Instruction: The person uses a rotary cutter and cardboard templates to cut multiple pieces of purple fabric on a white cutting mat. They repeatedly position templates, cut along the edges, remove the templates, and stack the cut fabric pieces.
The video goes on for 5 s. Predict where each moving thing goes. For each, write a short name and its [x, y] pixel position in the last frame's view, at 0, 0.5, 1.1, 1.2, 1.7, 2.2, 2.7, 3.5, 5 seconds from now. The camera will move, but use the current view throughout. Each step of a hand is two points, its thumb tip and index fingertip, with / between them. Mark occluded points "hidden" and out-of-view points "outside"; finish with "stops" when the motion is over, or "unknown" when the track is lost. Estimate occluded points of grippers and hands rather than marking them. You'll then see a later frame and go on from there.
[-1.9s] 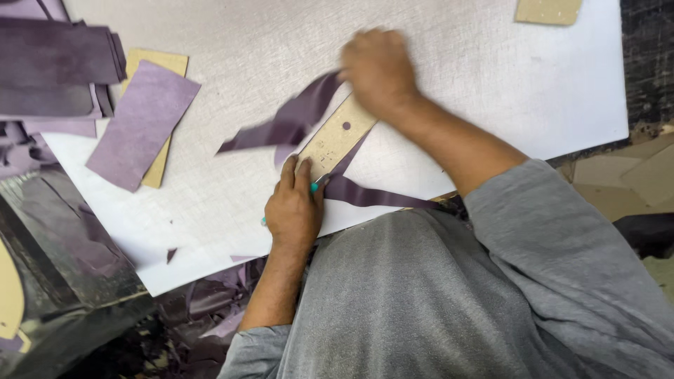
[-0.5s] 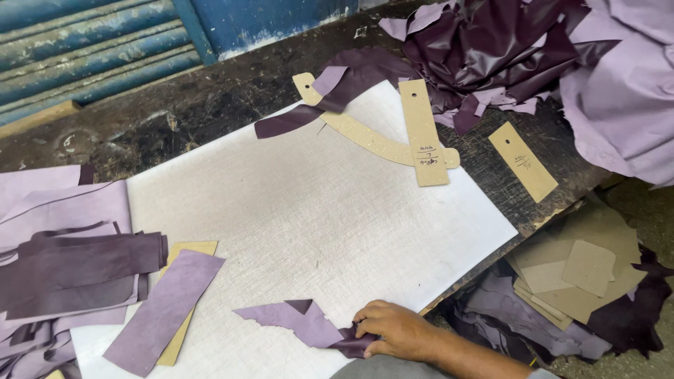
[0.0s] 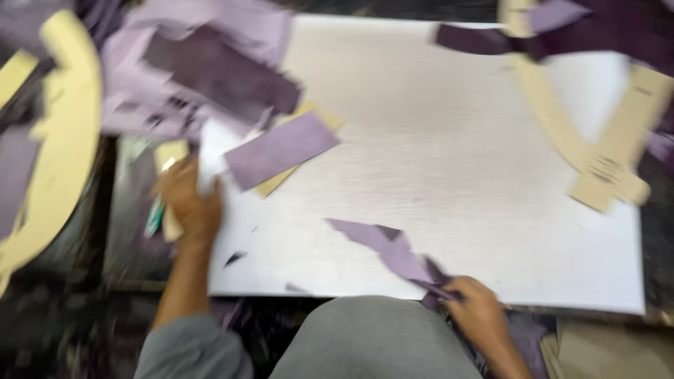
small narrow cardboard template: [172, 189] [202, 192] stops
jagged purple fabric scrap: [395, 253] [624, 337] hidden hidden hidden hidden hidden hidden hidden
curved purple fabric strip: [505, 42] [505, 42] [505, 42] [505, 42] [512, 43] [470, 185] [387, 233] [373, 221] [373, 221]
curved cardboard template: [553, 118] [553, 118] [553, 118] [553, 118] [553, 118] [553, 118] [553, 118] [546, 110] [398, 224]
left hand: [220, 175]/[194, 153] [283, 166]/[273, 145] [423, 136]/[413, 124] [445, 98]/[431, 91] [491, 16]/[480, 21] [521, 190]/[545, 169] [302, 234]/[281, 220] [317, 230]/[296, 223] [294, 234]/[276, 223]
right hand: [448, 299]/[450, 292] [612, 357]/[645, 366] [564, 209]/[594, 185] [554, 208]/[581, 186] [564, 211]/[590, 193] [470, 192]/[477, 160] [464, 215]/[453, 208] [555, 161]/[577, 127] [490, 206]/[494, 189]

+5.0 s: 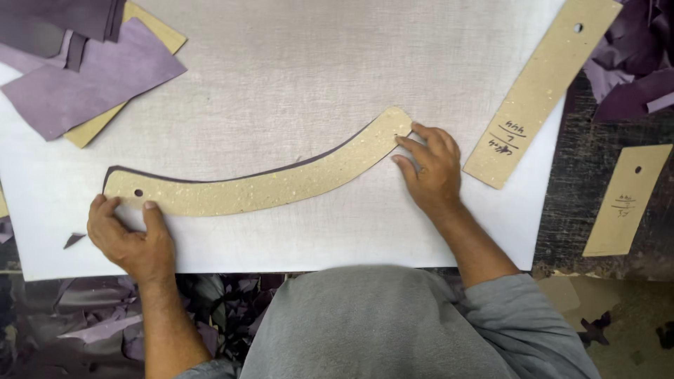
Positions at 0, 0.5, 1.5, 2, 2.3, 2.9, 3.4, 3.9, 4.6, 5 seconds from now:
curved purple fabric strip: [269, 173] [269, 173] [269, 173] [269, 173] [269, 173] [269, 173] [269, 173] [269, 173] [256, 111] [266, 43]
curved cardboard template: [272, 189] [268, 191] [298, 184] [312, 180] [288, 186] [275, 185] [274, 185] [273, 187] [257, 124] [258, 9]
left hand: [152, 203]/[119, 192] [115, 206]/[61, 202] unknown
right hand: [396, 159]/[402, 139] [387, 158]/[398, 142] [403, 156]/[419, 128] [393, 162]/[403, 136] [397, 158]/[407, 132] [387, 151]/[394, 129] [386, 153]/[395, 134] [387, 154]/[396, 137] [404, 143]/[422, 130] [441, 142]/[462, 138]

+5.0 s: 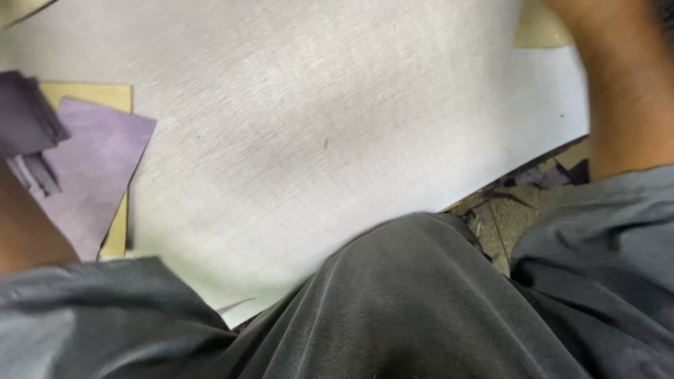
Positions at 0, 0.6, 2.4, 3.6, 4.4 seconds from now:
curved purple fabric strip: [217, 9] outside hidden outside outside
long rectangular cardboard template: [542, 23] outside outside outside outside
right hand: [487, 10]/outside [497, 25]/outside [659, 14]/outside outside outside

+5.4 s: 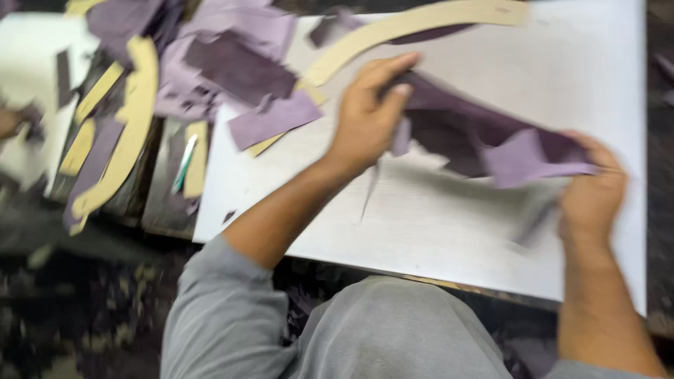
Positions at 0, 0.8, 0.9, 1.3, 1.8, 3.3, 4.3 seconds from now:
fan-shaped purple fabric piece: [484, 137] [422, 198] [421, 198] [413, 197] [405, 197] [404, 204] [407, 196]
left hand: [411, 84]/[426, 49] [343, 221]/[338, 211] [340, 198]/[331, 186] [321, 176]/[313, 178] [356, 198]/[356, 182] [327, 233]/[325, 227] [403, 265]/[409, 240]
right hand: [566, 182]/[563, 139] [479, 249]/[486, 228] [466, 227]/[486, 194] [415, 233]/[432, 181] [399, 200]/[411, 158] [420, 253]/[438, 213] [481, 247]/[500, 222]

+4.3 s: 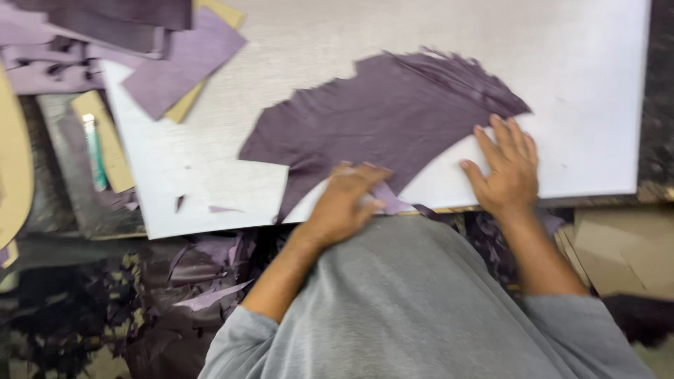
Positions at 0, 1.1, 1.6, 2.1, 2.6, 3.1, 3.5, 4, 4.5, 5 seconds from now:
short wide cardboard template: outside outside outside outside [435, 139] [424, 138] [422, 135] [427, 143] [426, 148] [418, 149]
left hand: [380, 204]/[380, 175] [246, 153]/[231, 143] unknown
right hand: [458, 160]/[476, 126] [513, 144]/[559, 114] outside outside [447, 193]/[445, 185] [461, 156]/[468, 131] [452, 153]/[467, 130] [455, 145]/[459, 130] [450, 143]/[458, 127] [452, 140]/[460, 122]

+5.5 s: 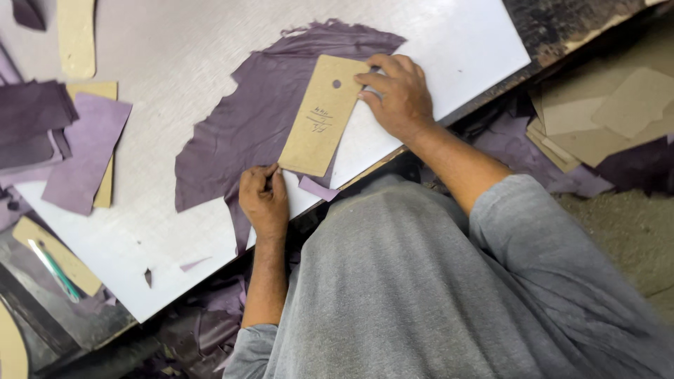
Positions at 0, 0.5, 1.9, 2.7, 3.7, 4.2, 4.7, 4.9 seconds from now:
teal cutting knife: [55, 271] [55, 271] [150, 133] [284, 32] [259, 148] [247, 200] hidden hidden
left hand: [277, 166]/[274, 165] [265, 163]/[259, 154] [152, 130]/[148, 122] [350, 63]/[353, 53] [300, 102]/[301, 90] [255, 199]/[251, 188] [361, 90]/[362, 69] [365, 81]/[365, 64]
right hand: [354, 94]/[352, 75] [325, 131]/[325, 90] [325, 134]/[332, 95] [316, 134]/[326, 99] [321, 140]/[330, 102] [327, 126]/[330, 96] [339, 83]/[335, 66] [341, 75]/[335, 64]

